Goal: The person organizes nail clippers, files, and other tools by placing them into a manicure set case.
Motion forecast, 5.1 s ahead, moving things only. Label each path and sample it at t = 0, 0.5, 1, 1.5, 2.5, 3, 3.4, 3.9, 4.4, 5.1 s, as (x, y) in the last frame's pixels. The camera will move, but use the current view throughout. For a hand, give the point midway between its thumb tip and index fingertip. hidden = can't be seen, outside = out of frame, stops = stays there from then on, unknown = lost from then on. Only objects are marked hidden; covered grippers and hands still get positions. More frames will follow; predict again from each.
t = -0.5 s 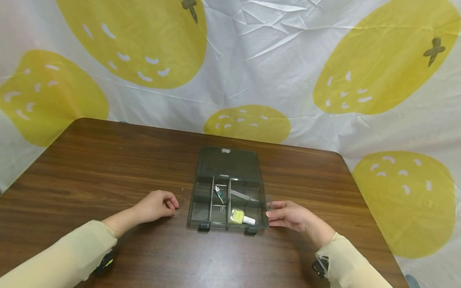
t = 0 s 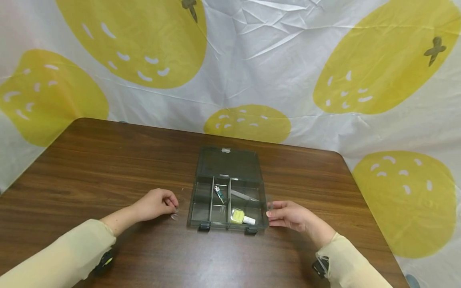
small metal paper clip: (176, 212) (180, 205) (188, 200) (197, 199) (219, 203) (223, 207) (216, 209) stops
left hand: (183, 205) (185, 199) (191, 196) (199, 195) (220, 200) (225, 202) (222, 200) (203, 197) (190, 202) (183, 212)

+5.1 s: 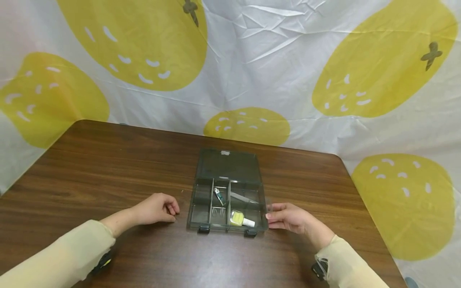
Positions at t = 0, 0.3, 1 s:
small metal paper clip: (176, 218) (176, 218) (193, 206)
left hand: (183, 213) (182, 213) (196, 201)

